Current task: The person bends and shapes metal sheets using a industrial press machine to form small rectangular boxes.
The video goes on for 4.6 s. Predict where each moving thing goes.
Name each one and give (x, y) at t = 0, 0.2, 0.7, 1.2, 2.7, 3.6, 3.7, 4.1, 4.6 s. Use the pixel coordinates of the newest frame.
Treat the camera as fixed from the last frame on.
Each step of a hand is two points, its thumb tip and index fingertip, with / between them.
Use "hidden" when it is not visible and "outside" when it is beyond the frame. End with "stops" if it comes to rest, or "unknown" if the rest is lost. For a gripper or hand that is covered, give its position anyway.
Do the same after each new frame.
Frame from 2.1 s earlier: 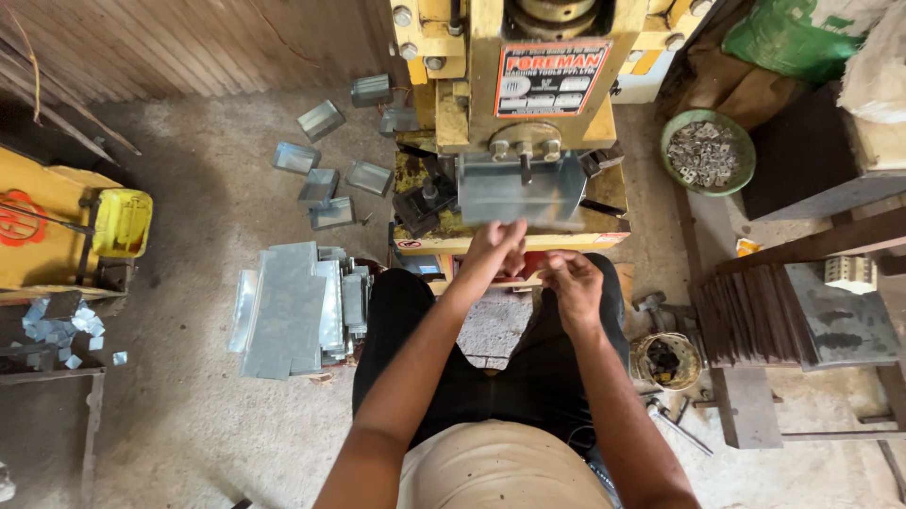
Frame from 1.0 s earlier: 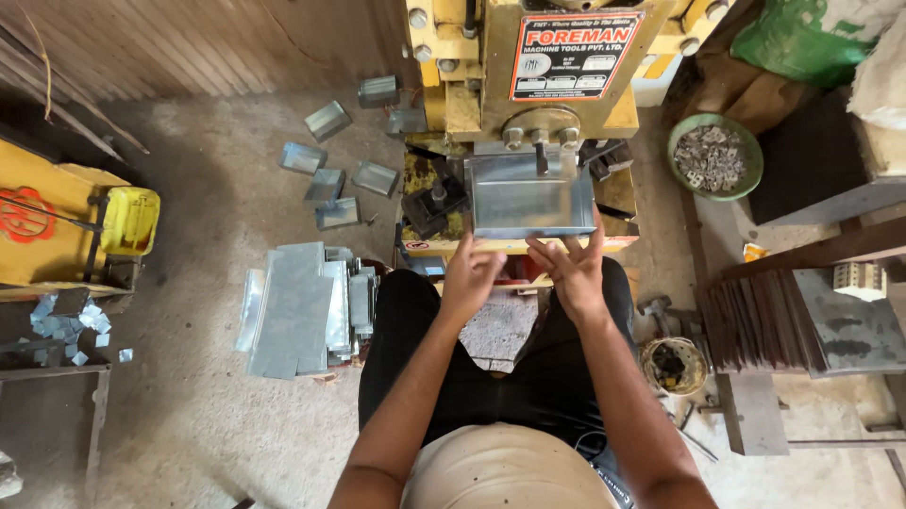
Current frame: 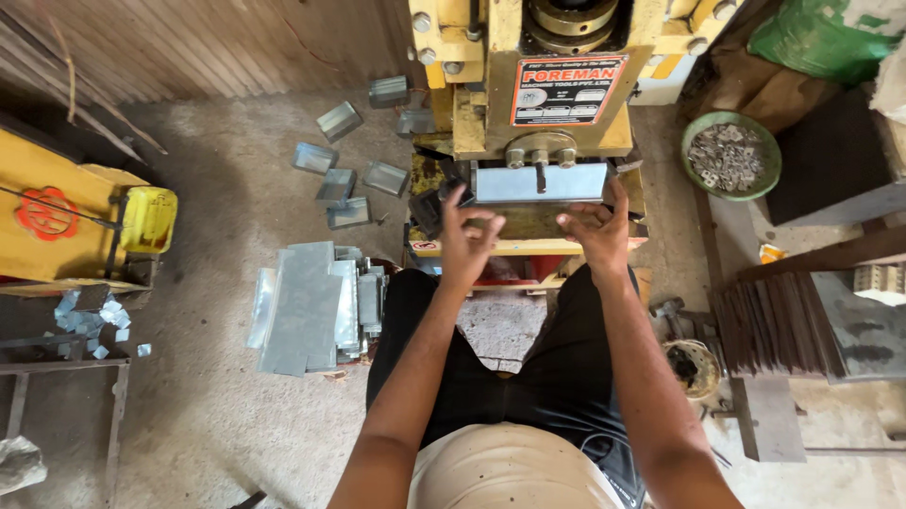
folded sheet metal box: (539, 184) (540, 193) (520, 243) (418, 285) (278, 245) stops
notched galvanized metal sheet: (304, 308) (304, 308) (304, 308) (304, 308) (303, 299) (330, 263) (381, 249) (487, 234) (530, 230)
left hand: (501, 221)/(468, 195) (500, 233)/(468, 198) (451, 254)/(457, 249) (369, 305)/(379, 301) (302, 364)/(305, 318) (250, 310)/(252, 299) (298, 294)/(304, 283) (431, 285)/(432, 278) (470, 270)/(472, 266)
right hand: (565, 218)/(603, 184) (562, 223)/(579, 198) (577, 271)/(583, 260) (503, 313)/(489, 294) (490, 319)/(490, 312) (504, 312)/(499, 309) (508, 314)/(500, 311) (544, 303)/(530, 290) (599, 273)/(594, 256)

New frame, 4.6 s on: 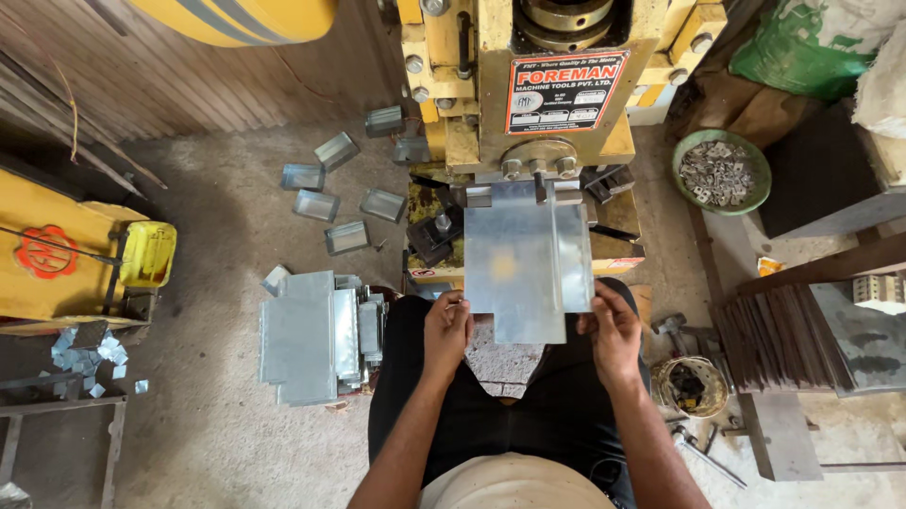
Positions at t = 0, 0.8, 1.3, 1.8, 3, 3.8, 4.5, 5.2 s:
notched galvanized metal sheet: (525, 259) (537, 247) (538, 235) (538, 248) (538, 238) (569, 232) (531, 234) (540, 222)
left hand: (466, 299)/(469, 295) (473, 278)/(483, 268) (461, 260)/(502, 268) (525, 286)/(512, 265) (466, 266)/(490, 259) (501, 282)/(517, 272) (497, 283)/(480, 251) (517, 301)/(521, 282)
right hand: (595, 300)/(590, 283) (616, 268)/(605, 252) (609, 225)/(592, 220) (613, 339)/(590, 337) (629, 250)/(594, 249) (596, 282)/(597, 271) (549, 283)/(536, 287) (548, 271)/(541, 267)

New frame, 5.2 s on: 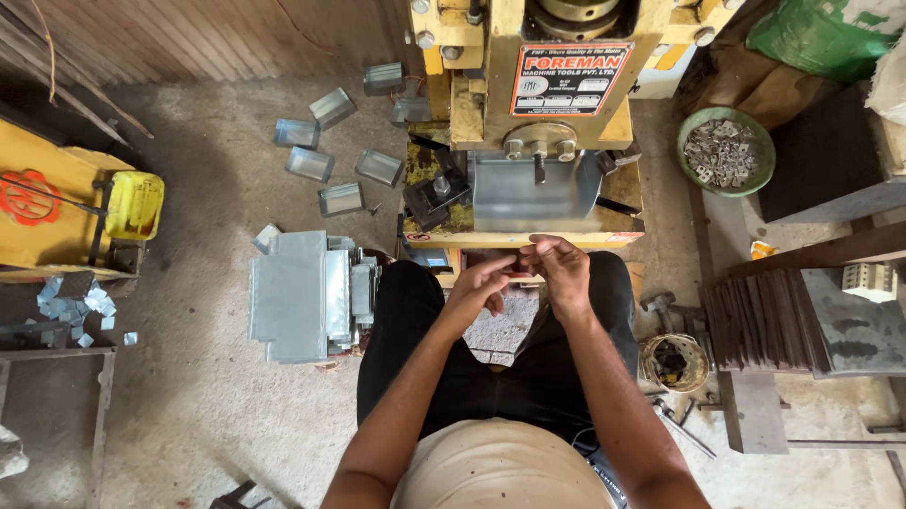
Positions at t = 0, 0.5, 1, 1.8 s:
notched galvanized metal sheet: (535, 194) (544, 188) (554, 209) (534, 182)
left hand: (508, 274)/(512, 255) (546, 220)/(549, 243) (472, 235)/(488, 216) (485, 219)/(464, 197)
right hand: (540, 244)/(534, 240) (598, 251)/(561, 257) (599, 239)/(609, 208) (564, 217)/(590, 191)

